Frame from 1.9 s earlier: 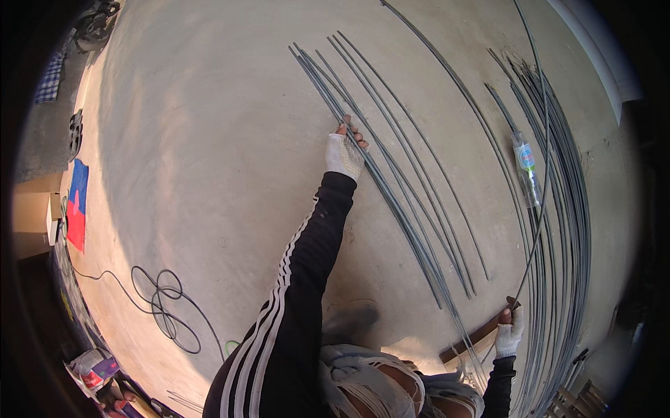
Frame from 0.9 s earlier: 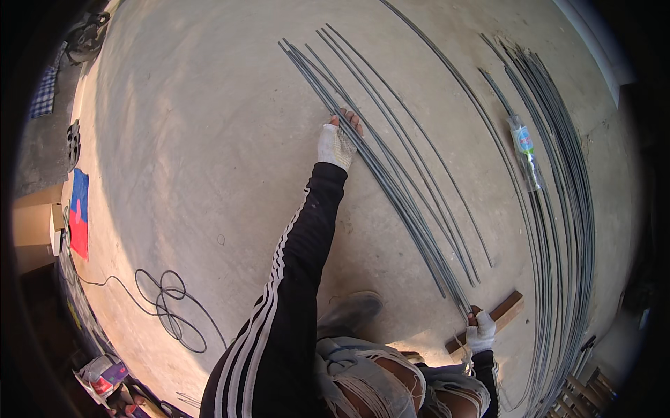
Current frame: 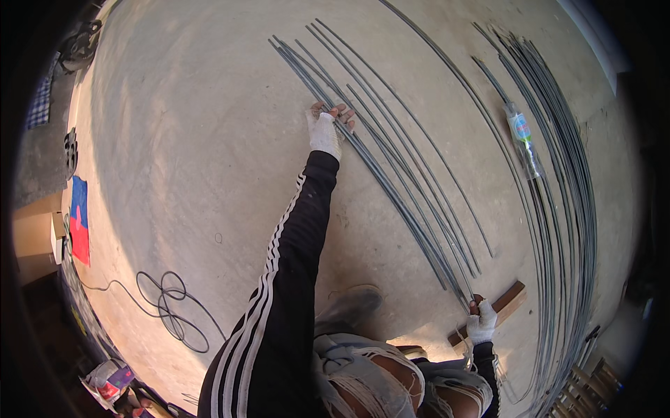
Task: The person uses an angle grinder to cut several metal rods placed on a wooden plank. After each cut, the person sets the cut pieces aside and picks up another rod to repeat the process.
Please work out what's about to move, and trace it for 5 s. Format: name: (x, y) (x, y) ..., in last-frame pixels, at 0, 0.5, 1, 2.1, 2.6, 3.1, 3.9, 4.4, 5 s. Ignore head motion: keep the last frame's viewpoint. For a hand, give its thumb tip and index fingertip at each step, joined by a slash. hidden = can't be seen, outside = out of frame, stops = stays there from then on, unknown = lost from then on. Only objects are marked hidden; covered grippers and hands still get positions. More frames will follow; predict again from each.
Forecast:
short straight steel rod: (432, 204) (453, 187) (440, 193) (440, 193) (437, 192) (463, 205) (418, 233) stops
pair of long steel rods: (461, 299) (463, 301) (457, 288) (457, 292) (459, 295) (466, 303) (475, 321) (471, 317) (470, 316)
left hand: (334, 112)/(321, 102) (333, 112)/(323, 106) (322, 110)/(329, 108) (325, 110)/(331, 105) (330, 111)/(333, 112) (336, 127)/(353, 130) (340, 132)/(356, 129) stops
right hand: (473, 303)/(475, 297) (483, 266)/(484, 259) (437, 261)/(436, 257) (437, 261)/(436, 260) (459, 241)/(464, 234) (472, 235)/(474, 229) (452, 282)/(453, 275) (444, 281)/(445, 271) (441, 282)/(443, 269)

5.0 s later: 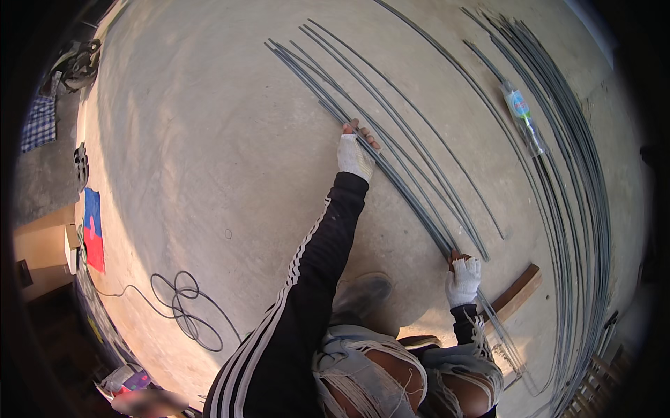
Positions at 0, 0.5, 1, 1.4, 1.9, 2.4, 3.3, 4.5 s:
short straight steel rod: (425, 217) (421, 225) (439, 256) (429, 253) (422, 251) (419, 251) (443, 259) (435, 254)
pair of long steel rods: (483, 301) (493, 312) (488, 314) (481, 313) (476, 310) (474, 310) (481, 309) (480, 311)
left hand: (343, 123)/(357, 120) (334, 118)/(339, 118) (315, 104)/(319, 106) (307, 96)/(312, 98) (301, 90)/(307, 91) (302, 89)/(306, 92) (465, 194)/(463, 175) (462, 301)/(470, 291)
right hand: (452, 269)/(453, 254) (440, 267)/(447, 252) (487, 335)/(503, 324) (495, 337)/(501, 330) (494, 337)/(499, 328) (491, 338)/(496, 327) (494, 335)/(496, 325) (522, 274)/(525, 266)

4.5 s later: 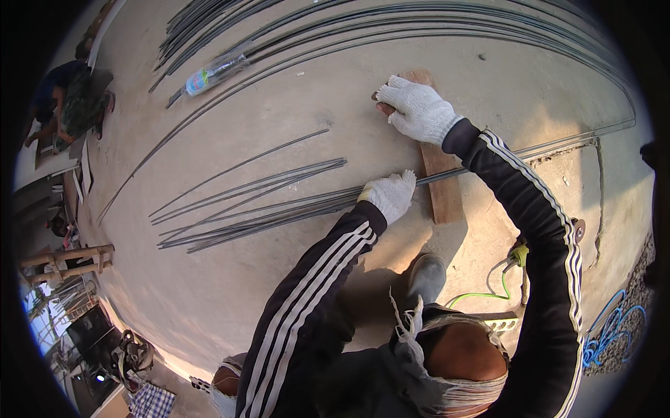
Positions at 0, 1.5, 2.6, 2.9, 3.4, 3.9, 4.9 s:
short straight steel rod: (340, 201) (352, 187) (361, 193) stops
left hand: (407, 195)/(401, 181) (395, 190)/(392, 167) (391, 195)/(393, 169) (394, 193)/(394, 170) (391, 195)/(394, 168) (395, 193)/(393, 174) (395, 192)/(392, 175)
right hand: (393, 110)/(384, 100) (487, 172)/(489, 167) (495, 167)/(495, 160) (493, 170)/(492, 161) (492, 170)/(490, 156) (490, 169)/(488, 159) (498, 168)/(496, 160)

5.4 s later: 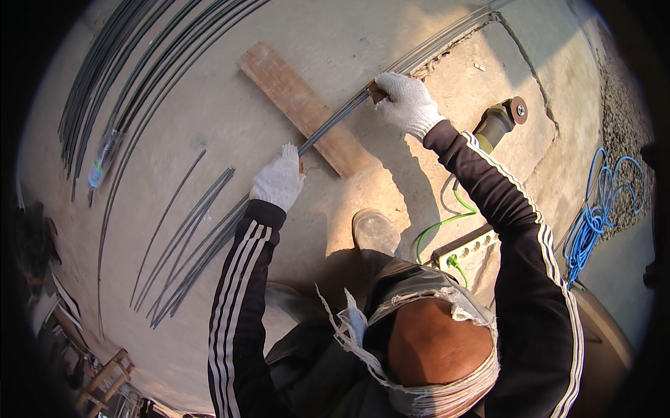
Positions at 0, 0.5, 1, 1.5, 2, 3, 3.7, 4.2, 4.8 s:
left hand: (299, 173)/(287, 151) (299, 175)/(287, 148) (298, 169)/(287, 152) (299, 162)/(286, 149) (298, 160)/(286, 150) (301, 162)/(290, 151) (303, 163)/(291, 157) (303, 164)/(290, 153) (297, 157)/(293, 145)
right hand: (384, 97)/(379, 91) (389, 103)/(388, 99) (380, 102)/(379, 97) (382, 136)/(380, 132) (385, 100)/(383, 93) (377, 81)/(368, 73) (376, 88)/(370, 81) (388, 79)/(378, 72) (367, 170)/(368, 167)

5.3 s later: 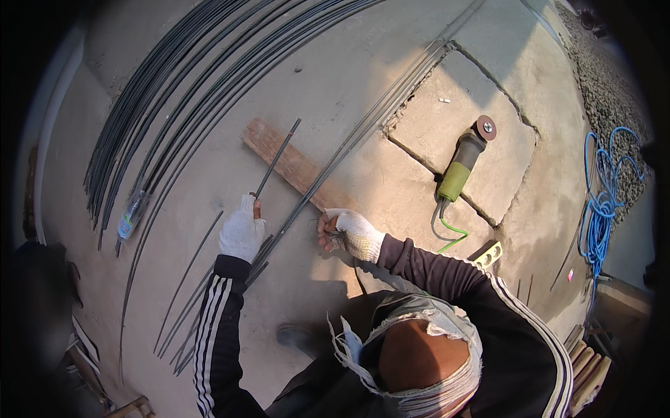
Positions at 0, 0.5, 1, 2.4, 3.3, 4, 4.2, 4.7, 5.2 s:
short straight steel rod: (241, 228) (288, 179) (384, 111) (408, 119) (419, 125) (397, 117) stops
pair of long steel rods: (317, 183) (317, 183) (317, 183) (324, 178) (326, 180) (324, 182) (325, 182) (325, 179) (343, 154)
left hand: (258, 205)/(252, 198) (326, 122)/(314, 122) (283, 266)/(269, 242) (346, 166)/(334, 157) (344, 165)/(337, 157) (344, 167)/(338, 158) (344, 167)/(338, 159) (345, 166)/(337, 162) (340, 168)/(332, 166)
right hand: (324, 225)/(321, 231) (236, 287)/(233, 284) (354, 110)/(346, 130) (413, 111)/(413, 120) (420, 122)/(423, 123) (360, 129)/(352, 136) (360, 130)/(351, 136) (362, 127)/(355, 136) (358, 123)/(357, 135)

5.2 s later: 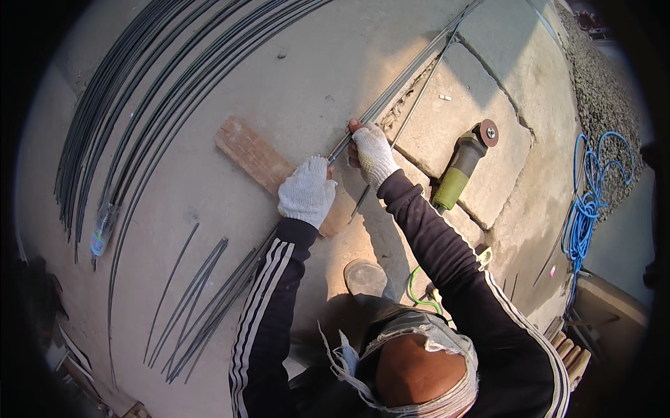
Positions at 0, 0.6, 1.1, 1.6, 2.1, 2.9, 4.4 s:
short straight steel rod: (405, 123) (405, 123) (405, 123) (411, 123) (341, 165) (314, 164) (315, 148)
pair of long steel rods: (333, 157) (347, 124) (341, 109) (343, 117) (317, 144) stops
left hand: (330, 173)/(321, 170) (280, 214)/(275, 208) (237, 251)/(231, 241) (247, 248)/(241, 237) (250, 246)/(243, 236) stops
right hand: (350, 120)/(349, 134) (304, 162)/(302, 176) (303, 192)/(313, 200) (403, 137)/(403, 142) (355, 147)/(357, 150) (339, 144)/(346, 133) (384, 69)/(381, 73)

